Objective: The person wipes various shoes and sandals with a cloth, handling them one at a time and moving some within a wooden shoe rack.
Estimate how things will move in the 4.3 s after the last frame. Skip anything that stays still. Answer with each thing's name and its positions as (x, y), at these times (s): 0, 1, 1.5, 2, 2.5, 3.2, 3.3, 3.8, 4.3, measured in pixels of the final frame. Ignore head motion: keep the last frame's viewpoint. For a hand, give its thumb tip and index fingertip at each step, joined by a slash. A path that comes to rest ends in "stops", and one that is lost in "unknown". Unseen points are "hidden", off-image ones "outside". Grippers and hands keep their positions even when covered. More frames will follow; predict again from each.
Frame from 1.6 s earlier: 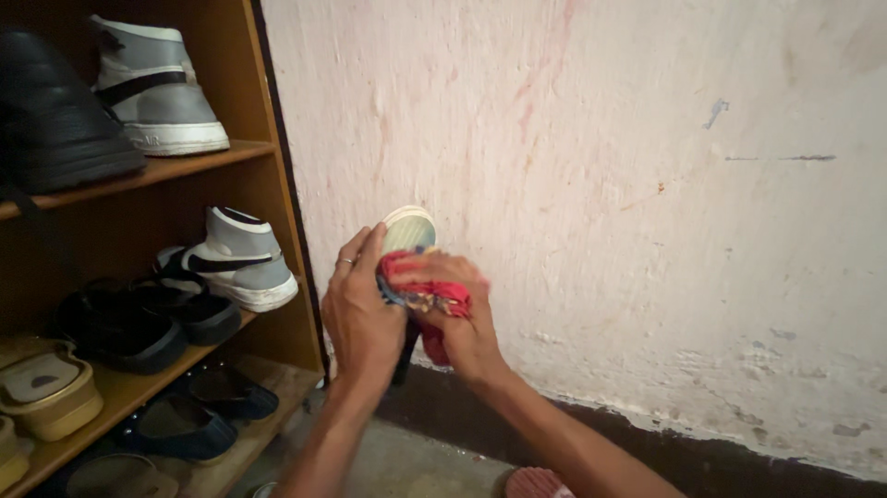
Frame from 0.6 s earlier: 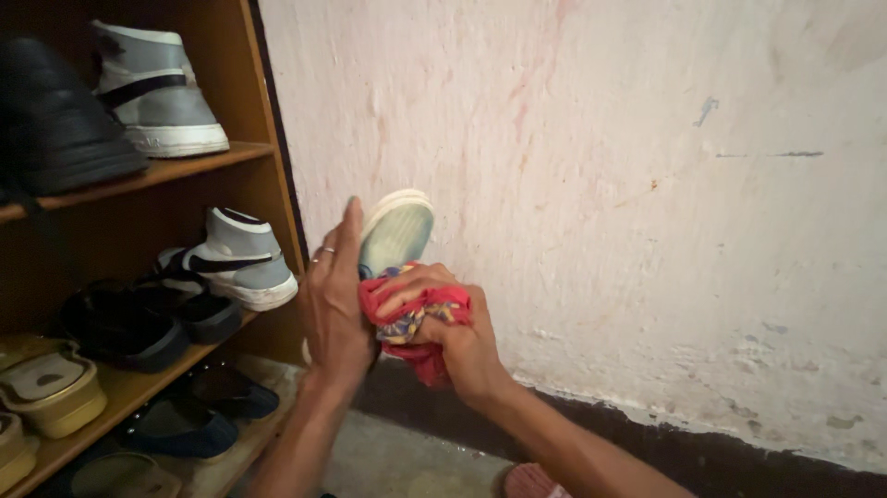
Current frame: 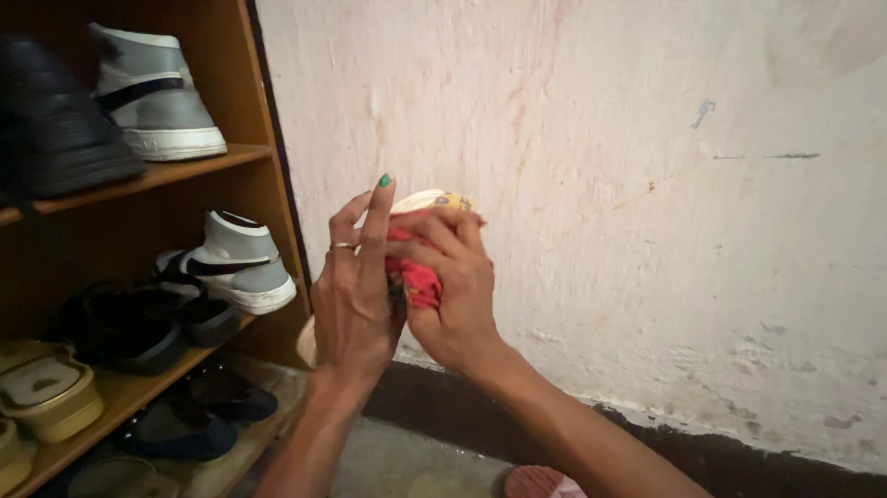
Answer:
faded blue slip-on shoe: (398, 277) (395, 268) (415, 282) (378, 272) (405, 262) (393, 249) (396, 252) (398, 274) (395, 264)
red patterned cloth: (420, 263) (430, 294) (458, 229) (429, 297) (441, 233) (411, 229) (408, 256) (469, 206) (413, 286)
left hand: (394, 262)/(382, 181) (404, 280)/(391, 209) (421, 270)/(397, 199) (395, 272)/(328, 221) (420, 257)/(375, 197) (416, 222)/(368, 168) (401, 238)/(369, 178) (401, 260)/(383, 198) (400, 265)/(391, 205)
right hand: (409, 280)/(384, 247) (415, 309)/(403, 297) (461, 233)/(446, 189) (439, 289)/(424, 269) (433, 257)/(420, 210) (419, 242)/(392, 205) (405, 269)/(382, 243) (460, 203)/(445, 183) (406, 292)/(390, 279)

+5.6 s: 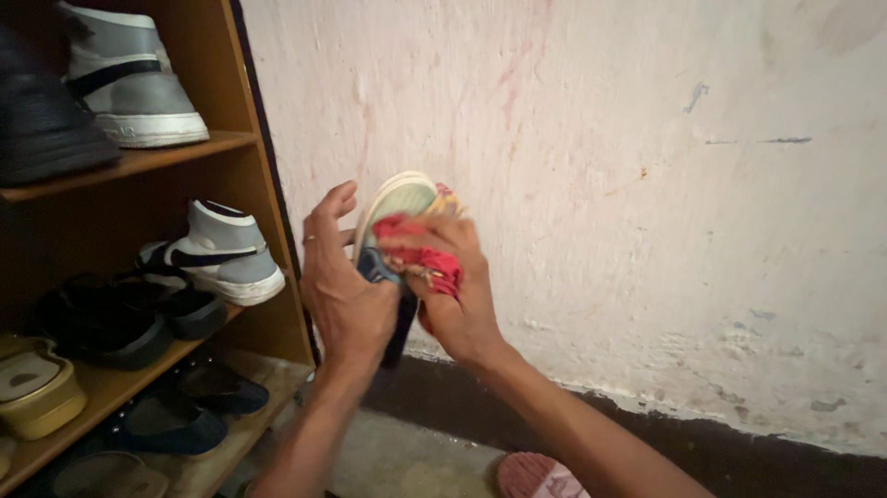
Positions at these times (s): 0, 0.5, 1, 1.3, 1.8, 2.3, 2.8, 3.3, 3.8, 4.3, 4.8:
faded blue slip-on shoe: (385, 263) (385, 277) (378, 267) (390, 276) (378, 276) (398, 277) (409, 288) (370, 282) (377, 275) (398, 269) (416, 279)
red patterned cloth: (423, 255) (451, 222) (419, 291) (446, 235) (421, 293) (418, 241) (462, 242) (428, 310) (442, 285) (453, 266) (455, 225)
left hand: (397, 254)/(348, 187) (378, 250)/(345, 208) (370, 245)/(346, 205) (377, 249)/(347, 206) (363, 251)/(338, 216) (410, 274)/(371, 201) (408, 275)/(365, 220) (355, 264)/(328, 224) (358, 256)/(332, 223) (400, 267)/(371, 200) (404, 256)/(392, 209)
right hand: (416, 276)/(393, 238) (446, 219)/(436, 184) (423, 298)/(397, 269) (445, 238)/(426, 213) (415, 290)/(394, 268) (418, 255)/(412, 219) (450, 243)/(437, 223) (428, 306)/(408, 287) (402, 291)/(428, 253) (440, 288)/(429, 249) (437, 222)/(436, 195)

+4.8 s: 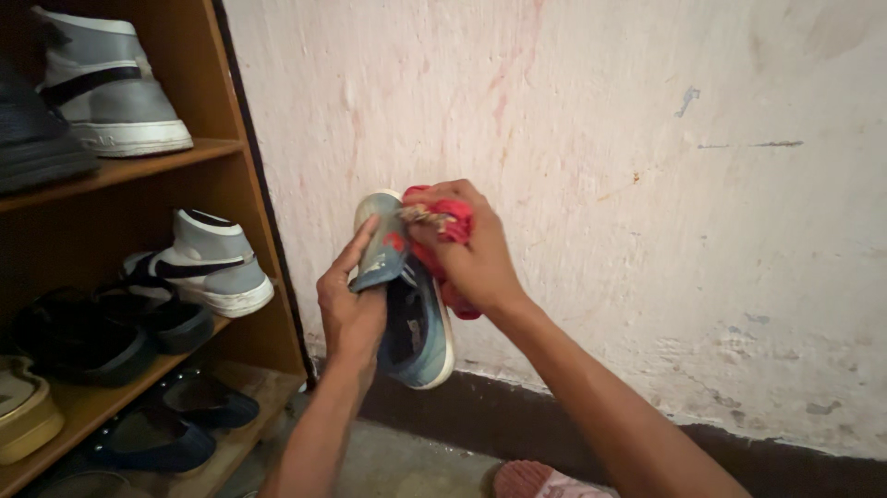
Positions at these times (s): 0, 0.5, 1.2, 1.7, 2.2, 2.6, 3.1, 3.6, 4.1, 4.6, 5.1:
faded blue slip-on shoe: (402, 288) (358, 281) (372, 265) (378, 272) (419, 249) (420, 254) (407, 303) (381, 317) (391, 294) (394, 307) (397, 297)
red patterned cloth: (439, 232) (407, 294) (450, 337) (438, 356) (471, 318) (472, 307) (469, 296) (399, 290) (412, 333) (430, 259) (409, 364)
left hand: (389, 265)/(375, 216) (345, 275)/(325, 223) (344, 241)/(313, 210) (358, 257)/(323, 215) (415, 230)/(410, 253) (410, 238)/(433, 267) (397, 251)/(416, 276) (308, 210)/(377, 260) (297, 199)/(380, 253) (350, 210)/(397, 249) (370, 225)/(386, 243)
right hand: (421, 230)/(420, 202) (403, 315)/(380, 305) (438, 264)/(419, 276) (427, 296)/(403, 300) (455, 266)/(443, 258) (446, 257)/(439, 253) (433, 244)/(440, 247) (386, 316)/(374, 269) (397, 360)/(387, 329) (407, 268)/(410, 238) (404, 388)/(389, 348)

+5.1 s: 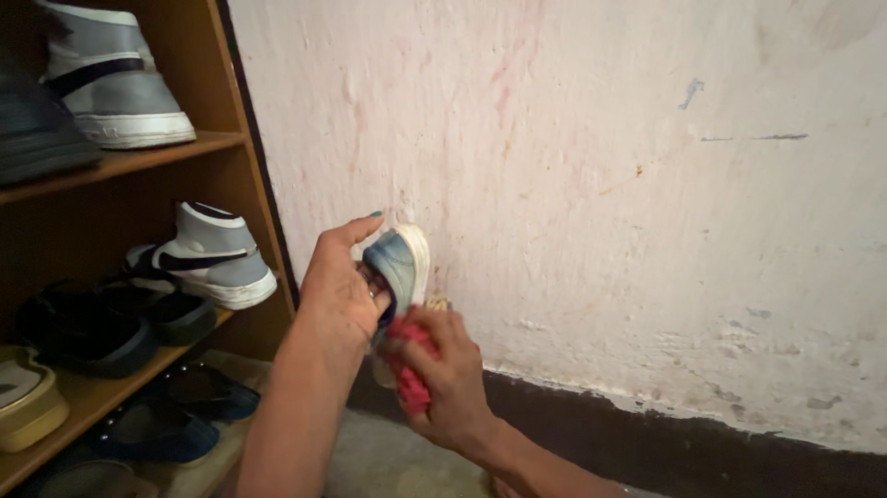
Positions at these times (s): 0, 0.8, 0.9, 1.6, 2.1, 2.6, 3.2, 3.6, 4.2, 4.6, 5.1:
faded blue slip-on shoe: (399, 290) (403, 331) (407, 330) (400, 284) (394, 307) (398, 288) (410, 297) (409, 301) (411, 310) (413, 316) (400, 332)
red patterned cloth: (412, 357) (440, 274) (432, 273) (424, 330) (421, 264) (410, 368) (471, 279) (465, 282) (468, 296) (469, 289) (399, 258)
left hand: (373, 218)/(389, 236) (379, 229)/(401, 251) (377, 228)/(401, 247) (376, 235)/(377, 239) (375, 226)/(382, 223) (370, 240)/(366, 239) (387, 236)/(398, 234) (394, 241)/(404, 238) (410, 239)/(420, 245) (413, 256)/(426, 252) (355, 245)/(371, 243)
right hand: (406, 381)/(392, 341) (416, 274)/(424, 238) (419, 286)/(419, 238) (409, 356)/(401, 305) (409, 282)/(406, 236) (402, 388)/(391, 355) (449, 257)/(466, 226) (432, 254)/(445, 215) (436, 262)/(444, 225) (434, 252)/(440, 233) (379, 272)/(385, 230)

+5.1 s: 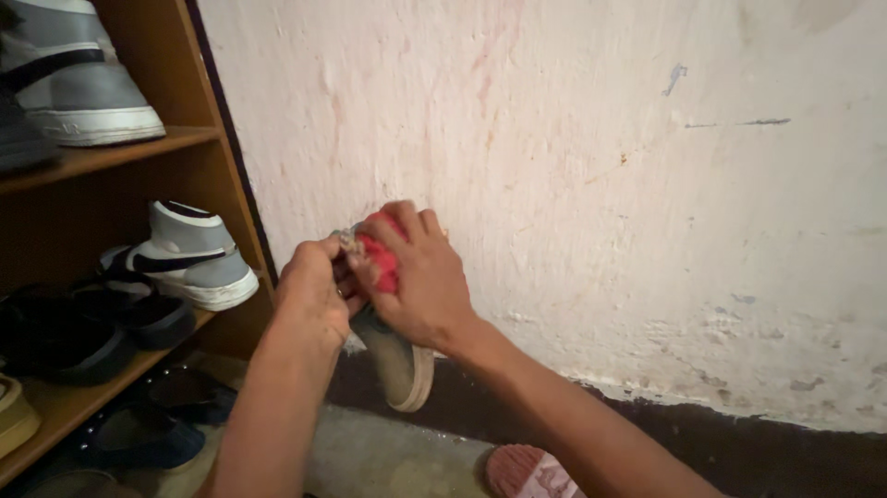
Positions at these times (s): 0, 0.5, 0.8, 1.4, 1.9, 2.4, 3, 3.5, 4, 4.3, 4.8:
faded blue slip-on shoe: (387, 328) (371, 292) (370, 280) (383, 317) (372, 285) (355, 259) (391, 226) (402, 226) (346, 253) (345, 287) (340, 287)
red patterned cloth: (378, 253) (388, 296) (404, 341) (386, 262) (415, 352) (460, 280) (455, 305) (452, 300) (436, 303) (437, 283) (448, 341)
left hand: (337, 240)/(353, 238) (343, 246)/(343, 244) (337, 242)/(341, 233) (349, 240)/(354, 237) (339, 241)/(341, 230) (356, 272)/(354, 231) (410, 312)/(409, 316) (385, 264)/(343, 203) (356, 258)/(303, 220) (346, 263)/(315, 253) (349, 273)/(307, 253)
right hand: (358, 268)/(364, 224) (377, 328)/(360, 272) (396, 374)/(379, 330) (383, 276)/(376, 237) (407, 375)/(403, 349) (458, 246)/(450, 236) (427, 265)/(427, 258) (439, 262)/(439, 252) (426, 260)/(416, 259) (440, 265)/(433, 237) (433, 278)/(433, 300)

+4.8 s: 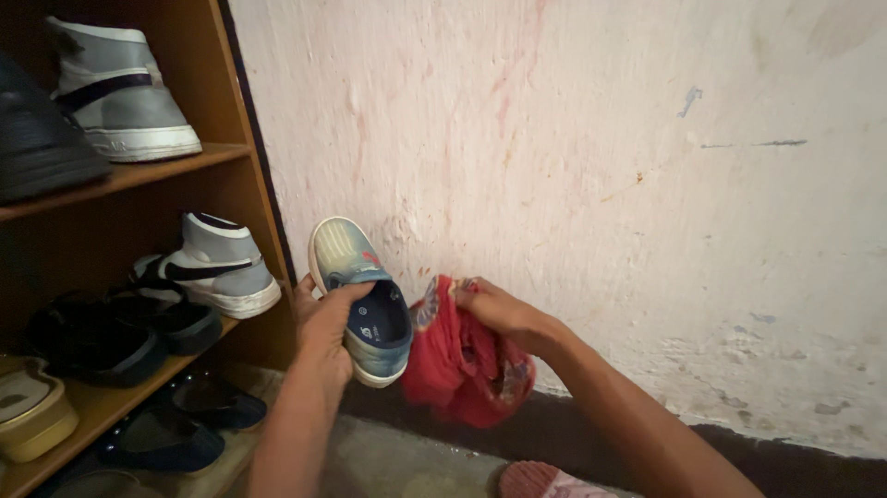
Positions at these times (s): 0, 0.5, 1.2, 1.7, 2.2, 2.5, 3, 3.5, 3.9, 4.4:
faded blue slip-on shoe: (360, 299) (375, 298) (354, 292) (368, 266) (361, 274) (374, 264) (369, 274) (389, 240) (385, 262) (411, 245)
red patterned cloth: (464, 354) (447, 317) (403, 375) (438, 313) (431, 321) (449, 322) (422, 353) (459, 308) (433, 338) (475, 311)
left hand: (370, 286)/(330, 265) (378, 287)/(343, 261) (359, 293)/(320, 271) (357, 273)/(337, 238) (373, 262)/(329, 246) (366, 254)/(337, 235) (355, 249)/(339, 247) (383, 214)/(364, 214) (376, 230)/(360, 234) (412, 218)/(390, 210)
right hand: (451, 293)/(450, 314) (464, 262)/(456, 264) (405, 372)/(363, 340) (412, 362)/(387, 293) (391, 386)/(368, 304) (391, 375)/(382, 298) (410, 385)/(368, 333) (392, 350)/(393, 305) (400, 362)/(372, 332) (397, 354)/(401, 294)

